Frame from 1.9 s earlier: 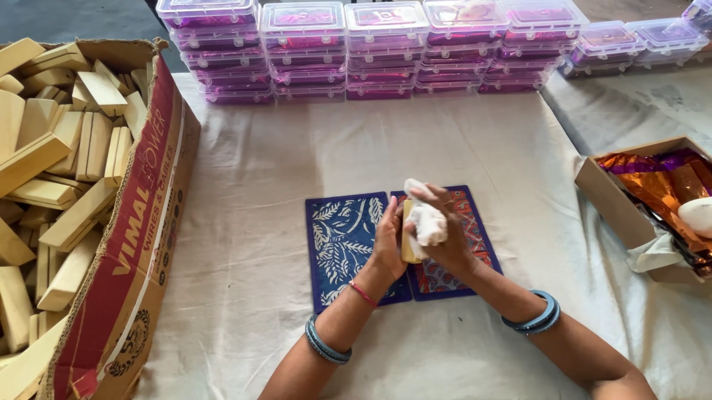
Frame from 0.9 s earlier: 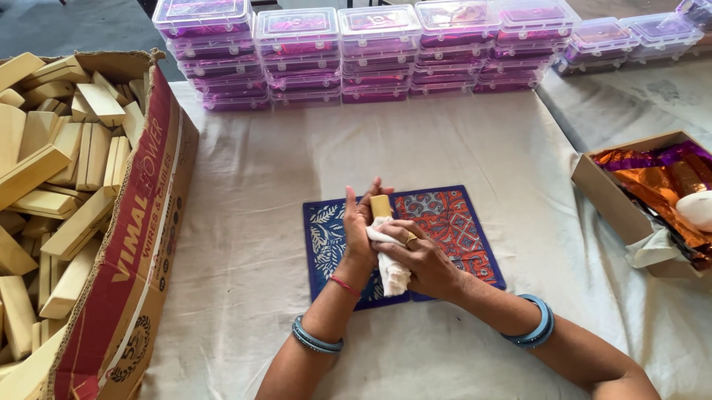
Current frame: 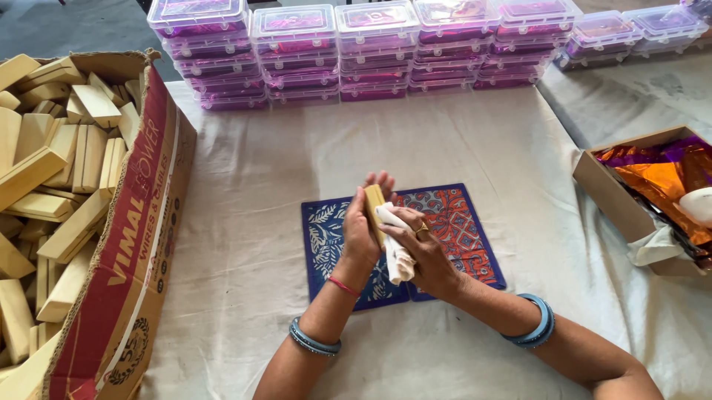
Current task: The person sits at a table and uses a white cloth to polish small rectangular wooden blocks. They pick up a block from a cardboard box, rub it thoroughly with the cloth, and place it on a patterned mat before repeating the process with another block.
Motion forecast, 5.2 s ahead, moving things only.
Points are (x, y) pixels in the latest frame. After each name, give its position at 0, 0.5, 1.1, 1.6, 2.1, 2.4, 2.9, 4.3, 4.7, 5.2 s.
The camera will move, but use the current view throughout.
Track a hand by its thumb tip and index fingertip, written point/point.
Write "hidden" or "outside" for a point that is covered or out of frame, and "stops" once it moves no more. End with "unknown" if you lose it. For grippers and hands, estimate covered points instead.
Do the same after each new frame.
white polishing cloth: (396, 247) (433, 209) (400, 251) (409, 243) (449, 201) (433, 210) (419, 216) (412, 242) (423, 217) (406, 241)
grooved wooden block: (377, 216) (413, 222) (367, 215) (371, 219) (417, 213) (413, 214) (404, 205) (394, 203) (404, 221) (398, 209)
left hand: (353, 189)/(368, 173) (405, 203)/(428, 207) (342, 191)/(359, 179) (351, 198)/(355, 183) (403, 206)/(417, 208) (405, 202)/(414, 205) (397, 201)/(402, 200) (380, 189)/(393, 185) (384, 192)/(413, 185) (374, 188)/(400, 179)
right hand: (388, 257)/(381, 223) (415, 209)/(420, 184) (382, 252)/(382, 217) (383, 245)/(382, 225) (430, 192)/(438, 177) (414, 205)/(428, 177) (407, 217)/(418, 182) (402, 228)/(407, 201) (408, 214)/(411, 186) (387, 252)/(387, 217)

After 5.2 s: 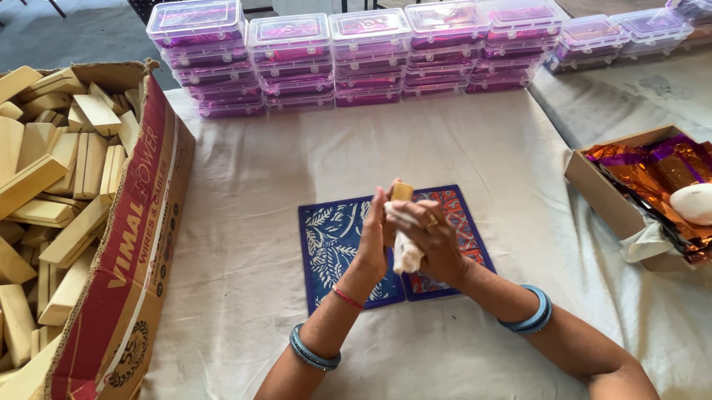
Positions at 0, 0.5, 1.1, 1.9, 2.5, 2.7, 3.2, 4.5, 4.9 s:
white polishing cloth: (405, 243) (431, 217) (391, 269) (405, 238) (427, 202) (421, 214) (409, 224) (421, 237) (423, 228)
grooved wooden block: (397, 211) (406, 224) (364, 203) (277, 208) (273, 230) stops
left hand: (373, 191)/(399, 181) (408, 204)/(419, 204) (348, 184)/(356, 178) (276, 211)/(266, 211) (415, 223)/(392, 192) (408, 211)/(384, 190) (381, 210)/(383, 206) (406, 217)/(415, 210) (420, 225)/(422, 216)
right hand: (387, 254)/(386, 219) (417, 209)/(421, 184) (386, 269)/(373, 235) (398, 234)/(390, 205) (447, 181)/(428, 166) (441, 186)/(417, 170) (431, 198)/(422, 205) (437, 225)/(435, 174) (441, 215)/(448, 166)

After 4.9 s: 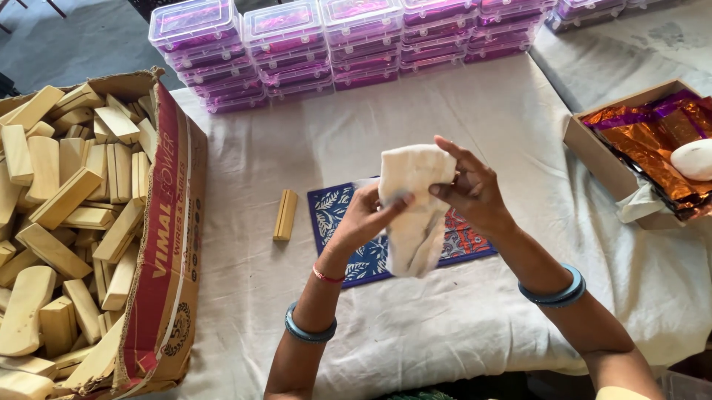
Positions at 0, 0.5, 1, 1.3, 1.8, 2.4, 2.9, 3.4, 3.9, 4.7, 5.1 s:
white polishing cloth: (415, 203) (427, 190) (403, 196) (397, 198) (420, 178) (417, 177) (411, 184) (415, 179) (412, 169) (383, 184) (391, 183)
rounded wooden block: (26, 311) (26, 311) (26, 311) (26, 311) (26, 311) outside outside (372, 188) (390, 198) (386, 207) (388, 204)
left hand: (411, 201)/(414, 191) (423, 211)/(427, 204) (388, 186)/(384, 163) (394, 203)/(388, 154) (357, 306)/(349, 253) outside outside (384, 186)/(364, 175) (404, 229)/(376, 214) (398, 230)/(376, 220) (397, 227)/(376, 219)
right hand: (432, 189)/(436, 140) (448, 173)/(454, 131) (442, 197)/(432, 180) (388, 221)/(395, 176) (423, 188)/(423, 157) (418, 192)/(420, 161) (409, 202)/(415, 162) (423, 193)/(419, 160) (423, 176)/(413, 154) (394, 195)/(386, 176) (402, 196)/(395, 180)

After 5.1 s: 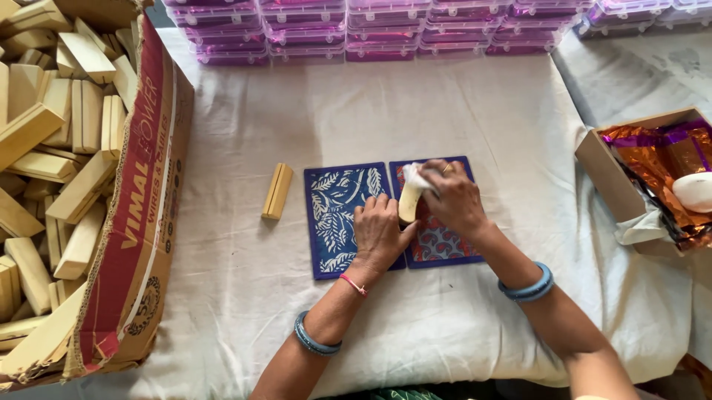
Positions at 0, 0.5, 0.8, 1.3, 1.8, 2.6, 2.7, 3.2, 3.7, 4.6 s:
white polishing cloth: (415, 177) (420, 174) (387, 206) (422, 172) (389, 210) (408, 184) (425, 175) (404, 196) (394, 205) (411, 200)
rounded wooden block: (409, 199) (404, 191) (412, 188) (399, 184) (405, 183) (402, 187) (401, 185) (397, 179) (401, 177) (391, 188)
left hand: (416, 224)/(395, 213) (401, 204)/(389, 188) (393, 207)/(389, 196) (393, 193)/(381, 185) (395, 210)/(388, 188) (407, 209)/(391, 196) (406, 205)/(388, 195) (398, 198)/(387, 181) (395, 209)/(386, 178) (394, 194)/(384, 177)
right hand: (425, 193)/(420, 174) (431, 186)/(425, 164) (402, 217)/(393, 194) (432, 184)/(427, 162) (405, 221)/(389, 201) (420, 198)/(408, 181) (430, 187)/(423, 166) (411, 203)/(401, 186) (408, 215)/(391, 203) (413, 204)/(405, 186)

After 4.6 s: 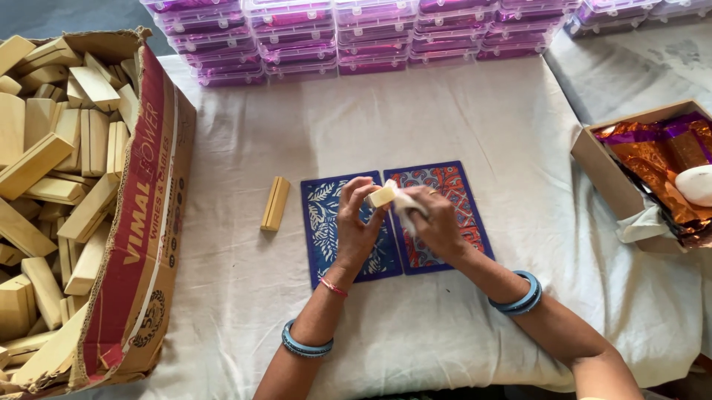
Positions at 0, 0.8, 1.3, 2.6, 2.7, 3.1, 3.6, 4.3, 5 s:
white polishing cloth: (407, 208) (405, 189) (381, 216) (385, 212) (400, 189) (398, 195) (386, 210) (409, 203) (400, 195)
rounded wooden block: (383, 197) (395, 220) (383, 201) (380, 212) (380, 208) (382, 211) (383, 209) (383, 217) (382, 220)
left hand: (389, 202)/(378, 186) (395, 208)/(391, 182) (344, 192)/(380, 182) (373, 200)/(381, 183) (376, 201)/(379, 179) (352, 190)/(375, 176) (350, 190)/(379, 176) (360, 195)/(374, 176) (361, 197)/(378, 178)
right hand: (410, 211)/(400, 194) (413, 199)/(408, 176) (386, 239)/(376, 224) (396, 231)/(384, 217) (402, 207)/(399, 193) (405, 197)/(403, 178) (393, 230)/(383, 221) (406, 202)/(401, 180) (404, 209)/(395, 192)

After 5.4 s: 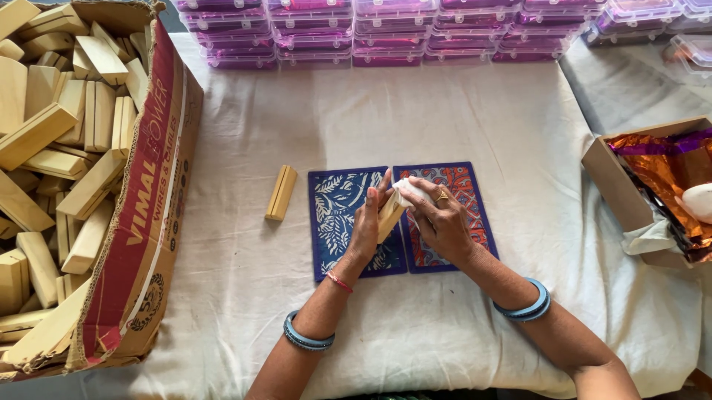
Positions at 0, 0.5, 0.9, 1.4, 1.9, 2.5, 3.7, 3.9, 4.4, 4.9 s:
white polishing cloth: (409, 191) (420, 207) (414, 203) (412, 198) (375, 241) (403, 206) (422, 202) (426, 194) (392, 213) (415, 199)
rounded wooden block: (389, 216) (388, 212) (385, 210) (385, 209) (376, 200) (384, 202) (393, 209) (392, 205) (387, 218) (395, 221)
left hand: (369, 190)/(387, 173) (356, 182)/(390, 171) (353, 181)/(389, 172) (352, 181)/(390, 173) (339, 178)/(376, 165) (362, 184)/(387, 175) (385, 198)/(398, 198) (388, 193)/(397, 185) (366, 187)/(383, 171) (394, 214)/(405, 184)
right hand: (412, 207)/(403, 189) (418, 198)/(413, 180) (409, 204)/(409, 180) (407, 206)/(405, 184) (382, 256)/(365, 248) (406, 214)/(403, 197) (422, 191)/(417, 178) (425, 189)/(426, 172) (393, 227)/(385, 206) (411, 204)/(408, 184)

